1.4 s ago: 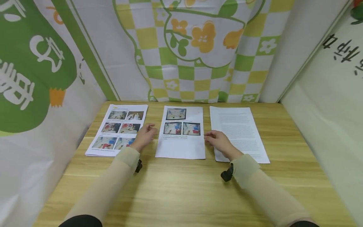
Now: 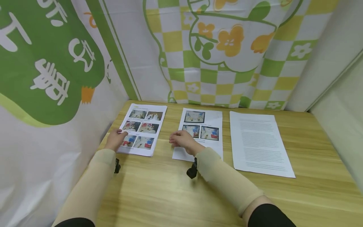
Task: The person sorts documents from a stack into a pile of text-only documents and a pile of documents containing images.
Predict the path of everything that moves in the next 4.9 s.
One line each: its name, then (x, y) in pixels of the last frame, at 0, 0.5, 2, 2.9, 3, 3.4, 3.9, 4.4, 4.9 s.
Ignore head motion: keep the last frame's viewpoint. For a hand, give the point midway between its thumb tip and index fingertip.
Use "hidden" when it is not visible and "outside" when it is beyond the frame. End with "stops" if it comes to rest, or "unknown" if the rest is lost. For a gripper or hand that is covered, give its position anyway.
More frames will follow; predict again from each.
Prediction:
sheet with six photos: (141, 129) (141, 129) (141, 128) (145, 133) (144, 133) (143, 139) (146, 136) (154, 131) (171, 130)
left hand: (128, 132) (123, 132) (123, 130) (127, 136) (126, 137) (127, 138) (129, 136) (136, 133) (152, 131)
right hand: (174, 136) (164, 140) (157, 141) (164, 140) (164, 141) (167, 142) (173, 144) (183, 143) (199, 144)

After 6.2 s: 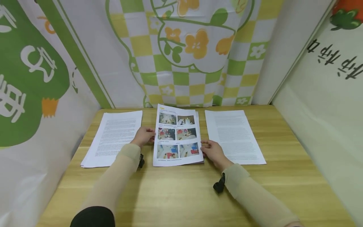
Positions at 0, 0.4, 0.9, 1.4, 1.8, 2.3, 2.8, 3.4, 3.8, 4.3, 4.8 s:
left hand: (158, 132) (161, 131) (161, 132) (161, 133) (162, 133) (158, 132) (140, 128) (113, 136) (99, 139) (93, 140) (96, 143)
right hand: (203, 144) (206, 143) (205, 146) (205, 146) (207, 146) (207, 142) (189, 138) (170, 140) (157, 144) (145, 146) (140, 148)

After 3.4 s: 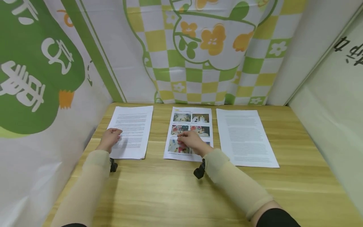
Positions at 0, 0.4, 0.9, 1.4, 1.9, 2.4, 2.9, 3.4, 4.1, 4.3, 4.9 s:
left hand: (124, 130) (111, 133) (105, 133) (108, 136) (107, 137) (107, 137) (105, 138) (109, 142) (113, 142) (117, 144) (119, 143)
right hand: (180, 137) (167, 141) (156, 142) (150, 144) (145, 146) (145, 146) (148, 145) (148, 149) (156, 150) (159, 147) (165, 146)

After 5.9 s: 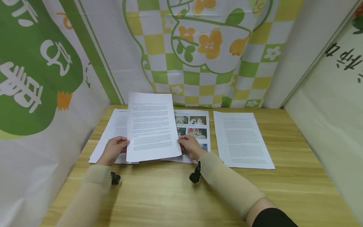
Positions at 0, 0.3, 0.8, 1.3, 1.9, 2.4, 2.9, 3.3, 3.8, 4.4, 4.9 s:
text-only sheet: (152, 126) (158, 127) (170, 128) (184, 128) (203, 131) (216, 133) (229, 131) (238, 130) (244, 133) (244, 137) (243, 138)
left hand: (133, 140) (139, 141) (150, 140) (163, 139) (182, 142) (197, 140) (210, 144) (217, 146) (224, 150) (225, 154) (226, 156)
right hand: (180, 140) (186, 139) (197, 139) (211, 141) (228, 145) (242, 145) (254, 145) (262, 145) (270, 145) stops

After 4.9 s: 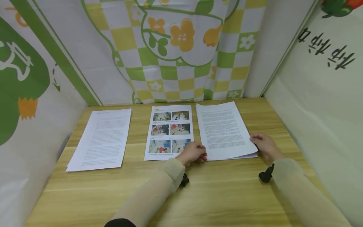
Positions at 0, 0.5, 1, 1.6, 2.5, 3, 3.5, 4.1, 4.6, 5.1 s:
left hand: (208, 150) (208, 149) (185, 138) (147, 128) (93, 139) unknown
right hand: (251, 138) (252, 138) (229, 133) (206, 128) (161, 135) (141, 143) (130, 152) (126, 154) (127, 151) (133, 149)

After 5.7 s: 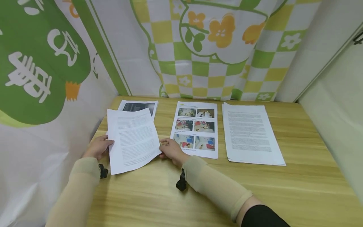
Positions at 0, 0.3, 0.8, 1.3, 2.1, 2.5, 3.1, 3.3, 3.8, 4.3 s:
text-only sheet: (133, 139) (133, 137) (140, 133) (146, 128) (159, 127) (162, 128) (170, 131) (174, 131) (182, 127) (193, 127)
left hand: (116, 139) (119, 137) (123, 136) (127, 136) (140, 134) (143, 134) (150, 134) (154, 134) (161, 135) (172, 138)
right hand: (162, 145) (163, 144) (167, 140) (175, 137) (187, 132) (190, 132) (197, 133) (201, 133) (209, 132) (220, 131)

